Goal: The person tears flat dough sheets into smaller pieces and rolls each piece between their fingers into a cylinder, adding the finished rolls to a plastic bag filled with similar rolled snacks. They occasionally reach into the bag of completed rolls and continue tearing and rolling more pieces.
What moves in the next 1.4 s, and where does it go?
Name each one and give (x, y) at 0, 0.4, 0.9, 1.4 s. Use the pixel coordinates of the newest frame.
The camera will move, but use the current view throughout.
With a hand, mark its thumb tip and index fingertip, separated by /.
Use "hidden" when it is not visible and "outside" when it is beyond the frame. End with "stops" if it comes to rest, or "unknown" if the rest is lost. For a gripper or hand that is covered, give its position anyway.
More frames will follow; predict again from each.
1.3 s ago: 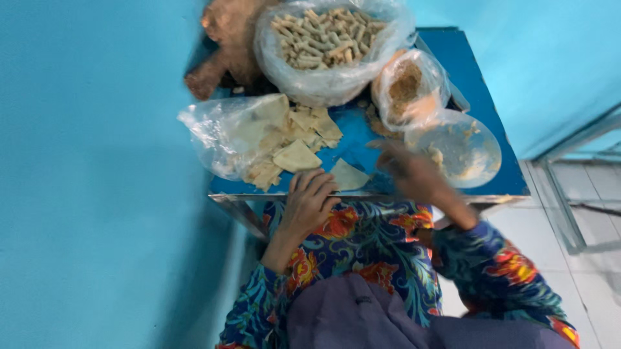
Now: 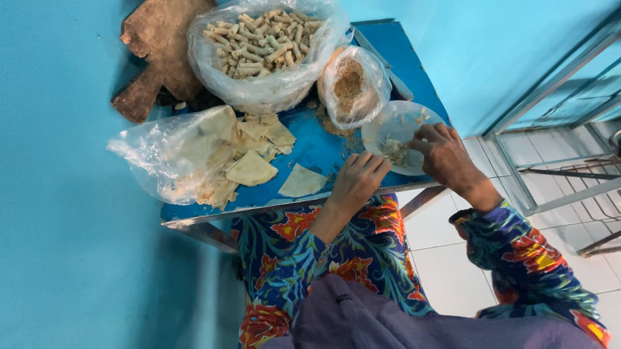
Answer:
dab of pale filling paste: hidden hidden (361, 154) (294, 169)
left hand: (380, 172)/(384, 165) (383, 171)/(388, 166) (307, 193)/(302, 183) (297, 202)/(292, 194)
right hand: (429, 153)/(407, 144) (430, 153)/(411, 155) (382, 159)/(363, 159) (319, 174)/(295, 168)

